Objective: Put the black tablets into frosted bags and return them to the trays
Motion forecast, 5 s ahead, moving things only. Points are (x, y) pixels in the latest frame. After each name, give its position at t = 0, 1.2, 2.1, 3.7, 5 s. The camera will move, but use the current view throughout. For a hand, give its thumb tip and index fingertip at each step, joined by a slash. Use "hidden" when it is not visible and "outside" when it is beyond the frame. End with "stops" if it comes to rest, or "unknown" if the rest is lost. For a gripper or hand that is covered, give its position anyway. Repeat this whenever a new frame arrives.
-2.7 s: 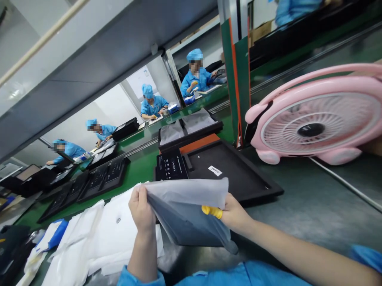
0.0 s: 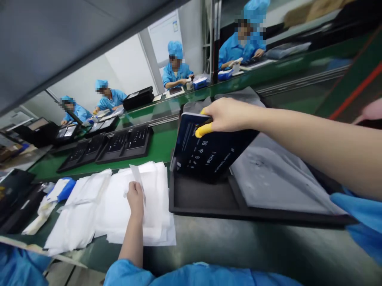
black tablet in frosted bag: (278, 175) (278, 175) (278, 175) (278, 175) (244, 92)
black tablet: (212, 147) (230, 191) (220, 180) (206, 178) (200, 104)
frosted plastic bag: (142, 195) (179, 197) (181, 165) (206, 178) (200, 104)
black foam tray: (239, 191) (239, 191) (239, 191) (239, 191) (225, 103)
black foam tray: (124, 144) (124, 144) (124, 144) (124, 144) (149, 140)
left hand: (136, 183)/(138, 186) (171, 164)/(171, 171) (217, 172)/(212, 185) (166, 167)/(162, 162) (143, 145)/(140, 145)
right hand: (196, 135)/(204, 125) (269, 203)/(260, 196) (240, 180)/(239, 174) (245, 230)/(238, 229) (226, 107)/(222, 111)

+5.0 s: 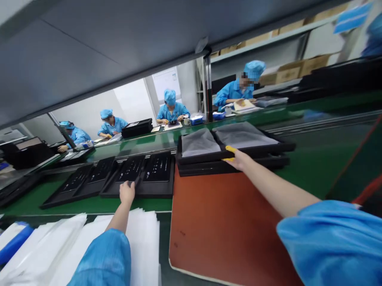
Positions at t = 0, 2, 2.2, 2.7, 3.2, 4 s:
black foam tray: (142, 176) outside outside stops
black tablet: (158, 168) (158, 168) (158, 168) (266, 225) (278, 220) outside
frosted plastic bag: (122, 246) (122, 246) (122, 246) (122, 246) (125, 281) outside
left hand: (133, 183)/(130, 182) outside outside (126, 251)/(128, 258) (139, 254)/(135, 261) (173, 278)/(159, 262)
right hand: (228, 149)/(223, 153) outside/(366, 278) outside/(334, 261) (236, 189)/(235, 181) (237, 169)/(248, 171) unknown

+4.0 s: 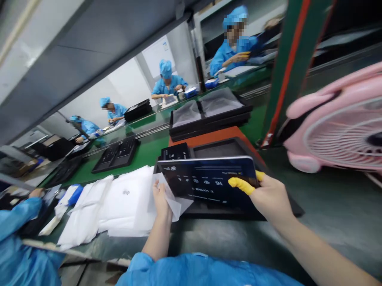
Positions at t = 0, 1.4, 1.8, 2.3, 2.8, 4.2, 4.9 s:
black tablet: (212, 184) (189, 180) (215, 158) (228, 162) (232, 176) (238, 177) (238, 177)
frosted plastic bag: (172, 199) (185, 179) (205, 167) (229, 162) (232, 176) (238, 177) (238, 177)
black tablet: (176, 153) (176, 153) (176, 153) (176, 153) (176, 153) (182, 141) (202, 161)
frosted plastic bag: (127, 200) (127, 200) (127, 200) (127, 200) (127, 200) (139, 188) (166, 197)
left hand: (164, 182)/(158, 180) (206, 180)/(198, 160) (183, 161)/(179, 161) (205, 160)/(201, 159) (216, 177)/(210, 165) (148, 179)/(149, 184) (168, 183)/(168, 189)
right hand: (234, 183)/(238, 184) (208, 172)/(207, 168) (245, 159)/(221, 144) (206, 124)/(202, 106) (184, 122)/(185, 120) (183, 133)/(193, 129) (218, 162)/(221, 161)

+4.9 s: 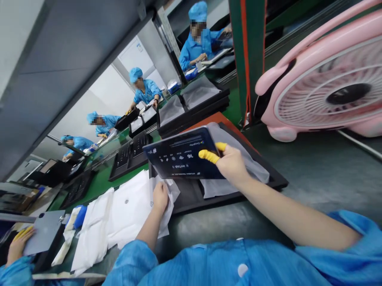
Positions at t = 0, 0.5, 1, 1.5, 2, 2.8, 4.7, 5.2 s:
black foam tray: (209, 179) (209, 179) (209, 179) (209, 179) (204, 172) (182, 135) (187, 100) (187, 100)
black tablet: (185, 156) (174, 181) (162, 181) (163, 169) (169, 109) stops
frosted plastic bag: (164, 199) (148, 194) (155, 184) (162, 172) (169, 109) stops
black foam tray: (130, 156) (130, 156) (130, 156) (130, 156) (130, 156) (130, 156) (132, 184) (208, 172)
left hand: (164, 184)/(165, 190) (138, 175)/(140, 184) (175, 158)/(171, 170) (135, 162)/(135, 167) (151, 173)/(152, 178) (137, 160)/(137, 159) (100, 221)/(91, 213) (159, 208)/(155, 207)
right hand: (198, 154)/(203, 152) (182, 182)/(187, 181) (173, 174)/(176, 175) (169, 163)/(168, 160) (193, 209)/(194, 198) (193, 148)/(192, 145) (168, 181)/(162, 171) (260, 167)/(256, 159)

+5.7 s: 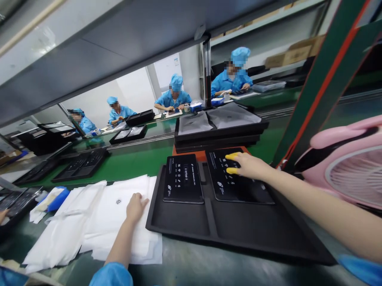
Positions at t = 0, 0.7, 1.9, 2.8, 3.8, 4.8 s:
black tablet: (239, 176) (239, 170) hidden (224, 201) (199, 195) (247, 185)
frosted plastic bag: (119, 211) (124, 194) (175, 212) (176, 217) (197, 196) (248, 185)
left hand: (144, 197)/(143, 198) (130, 188)/(130, 193) (192, 218)/(189, 212) (172, 193)/(170, 199) (265, 217)/(264, 228) (220, 173)/(212, 173)
right hand: (229, 169)/(228, 158) (220, 131)/(226, 136) unknown

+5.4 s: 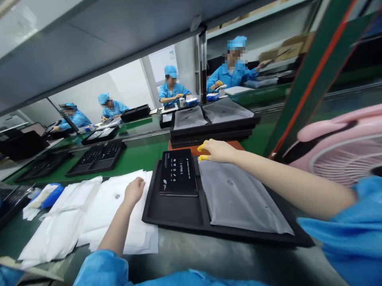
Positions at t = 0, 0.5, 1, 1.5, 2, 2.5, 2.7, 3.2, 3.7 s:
black tablet: (178, 172) (179, 176) (173, 169) (219, 151) (188, 194) (202, 184) (197, 192) (181, 184) (174, 178)
frosted plastic bag: (118, 205) (115, 204) (119, 197) (158, 206) (154, 196) (164, 171) (175, 190) (187, 186) (175, 180)
left hand: (148, 186)/(149, 184) (134, 189)/(137, 192) (126, 184)/(127, 189) (164, 195)/(163, 200) (149, 171)/(148, 176) (186, 183)/(183, 191) (184, 169)/(180, 177) (207, 172)/(204, 178) (158, 167)/(153, 167)
right hand: (199, 157)/(198, 152) (169, 152)/(175, 151) (165, 156)/(170, 149) (225, 150)/(227, 150) (202, 200)/(205, 204) (212, 183)/(211, 179) (204, 188)/(203, 185) (196, 175)/(195, 179) (202, 151)/(206, 150)

